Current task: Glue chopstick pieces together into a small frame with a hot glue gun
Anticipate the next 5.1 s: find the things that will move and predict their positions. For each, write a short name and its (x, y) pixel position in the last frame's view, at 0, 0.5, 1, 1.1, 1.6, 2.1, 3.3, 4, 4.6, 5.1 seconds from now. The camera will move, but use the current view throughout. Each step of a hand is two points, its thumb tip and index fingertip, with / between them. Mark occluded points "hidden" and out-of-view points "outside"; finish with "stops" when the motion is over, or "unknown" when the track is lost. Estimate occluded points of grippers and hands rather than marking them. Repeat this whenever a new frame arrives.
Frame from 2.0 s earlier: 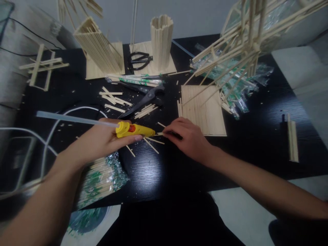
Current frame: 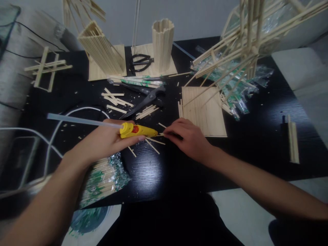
yellow hot glue gun: (136, 131) (130, 127) (132, 129) (133, 129) (137, 132) (141, 132) (145, 132) (149, 132) (141, 131) (149, 133)
pair of short chopstick pieces: (159, 135) (160, 135) (160, 134) (161, 134) (163, 134) (165, 134) (168, 134) (170, 134) (165, 135) (169, 134)
left hand: (143, 138)/(133, 140) (135, 136)/(126, 137) (138, 137)/(129, 137) (140, 138)/(129, 138) (142, 140)/(135, 139) (147, 140)/(136, 139) (151, 140)/(140, 140) (154, 140)/(142, 140) (148, 140)/(136, 141) (154, 140)/(143, 141)
right hand: (166, 134)/(164, 135) (166, 136)/(164, 134) (172, 132)/(166, 133) (172, 132)/(166, 133) (172, 132)/(166, 133) (171, 132)/(167, 133) (175, 134)/(168, 131) stops

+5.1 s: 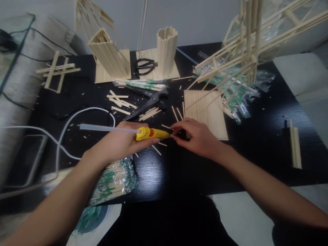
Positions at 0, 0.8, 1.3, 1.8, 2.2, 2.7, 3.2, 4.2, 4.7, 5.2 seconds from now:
yellow hot glue gun: (152, 134) (146, 132) (125, 110) (139, 110) (142, 107) (140, 103) stops
pair of short chopstick pieces: (171, 135) (168, 136) (162, 136) stops
left hand: (156, 141)/(145, 142) (151, 140)/(141, 142) (133, 116)/(125, 118) (132, 123)/(133, 112) (134, 117)/(136, 105) (157, 134)/(159, 133) (156, 134)/(156, 137) stops
right hand: (175, 136)/(170, 131) (175, 135)/(171, 131) (175, 136)/(170, 131) (176, 135)/(170, 133) (174, 136)/(168, 134) (171, 136)/(167, 136) (172, 135)/(167, 136) (170, 136)/(167, 137) (175, 135)/(170, 134) (175, 135)/(172, 136)

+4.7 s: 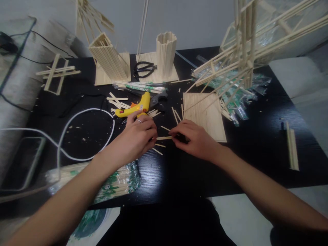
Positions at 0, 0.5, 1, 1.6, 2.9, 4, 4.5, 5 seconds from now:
pair of short chopstick pieces: (164, 138) (164, 138) (163, 138) (163, 138) (163, 138) (163, 138) (164, 139) (168, 131)
left hand: (157, 137)/(156, 141) (157, 137)/(156, 141) (155, 137)/(154, 140) (156, 136)/(156, 139) (155, 137)/(154, 141) (154, 138)/(153, 138) (154, 137)/(153, 139) (157, 133)/(158, 126)

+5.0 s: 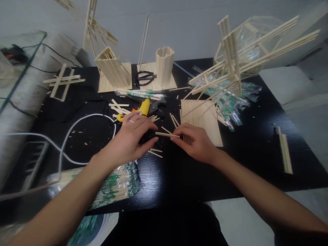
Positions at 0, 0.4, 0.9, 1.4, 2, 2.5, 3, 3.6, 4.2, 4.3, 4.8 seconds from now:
yellow hot glue gun: (141, 110) (141, 110) (141, 110) (141, 110) (141, 110) (141, 110) (141, 110) (140, 113) (142, 113) (142, 114) (115, 102)
pair of short chopstick pieces: (167, 135) (165, 137) (164, 139) (163, 140) (166, 139) (163, 136) (120, 106) hidden hidden hidden hidden
short chopstick piece: (155, 154) (155, 154) (155, 154) (155, 154) (155, 154) (155, 154) (152, 153) (154, 144) (158, 147) (158, 147) (151, 148)
short chopstick piece: (156, 150) (156, 150) (156, 150) (156, 150) (156, 150) (156, 150) (152, 150) (154, 143) (157, 146) (157, 146) (154, 146)
left hand: (156, 138)/(157, 131) (159, 140)/(160, 134) (164, 144)/(161, 140) (164, 145)/(159, 142) (162, 141)/(158, 141) (159, 137)/(154, 138) (115, 107)/(113, 113) (130, 122)/(136, 109) (138, 123)/(140, 111) (137, 123)/(139, 113) (124, 109)/(122, 108)
right hand: (172, 139)/(173, 139) (169, 141)/(170, 143) (169, 143)/(168, 144) (168, 143)/(168, 145) (169, 143)/(169, 145) (169, 140)/(171, 144) (164, 156)/(160, 155) (165, 150)/(161, 151) (166, 147)/(164, 146) (167, 145)/(165, 146) (158, 153)/(151, 150)

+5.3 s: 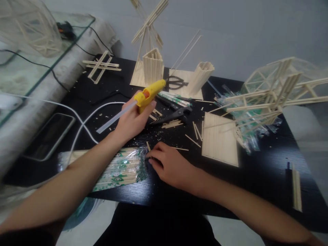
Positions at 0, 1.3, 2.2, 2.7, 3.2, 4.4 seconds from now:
yellow hot glue gun: (149, 94) (151, 96) (152, 98) (153, 99) (154, 100) (156, 102)
short chopstick piece: (149, 148) (185, 139) (192, 136) hidden hidden hidden
left hand: (153, 102)/(153, 102) (155, 105)/(152, 105) (154, 107)/(151, 105) (155, 107)/(151, 106) (156, 109)/(151, 110) (158, 110)/(153, 111)
right hand: (150, 160)/(145, 159) (184, 148)/(185, 129) (193, 144)/(189, 130) (191, 156)/(183, 134) (194, 145)/(194, 125) (203, 153)/(194, 132)

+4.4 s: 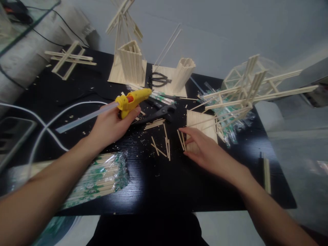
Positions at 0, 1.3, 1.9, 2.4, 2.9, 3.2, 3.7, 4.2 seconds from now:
yellow hot glue gun: (132, 100) (133, 101) (136, 107) (157, 125) (162, 132) (161, 133) (159, 128) (161, 130)
pair of short chopstick pieces: (181, 140) (173, 139) (167, 149) stops
left hand: (138, 109)/(134, 111) (138, 110)/(133, 111) (142, 115)/(139, 110) (161, 134)/(154, 128) (167, 147)/(161, 136) (159, 145)/(159, 135) (169, 138)/(162, 137) (170, 142)/(165, 141)
right hand: (187, 151)/(178, 131) (172, 146)/(175, 128) (167, 159)/(167, 138) (167, 161)/(167, 143) (168, 160)/(165, 146) (169, 159)/(166, 148) (170, 161)/(168, 148) (171, 158)/(167, 152)

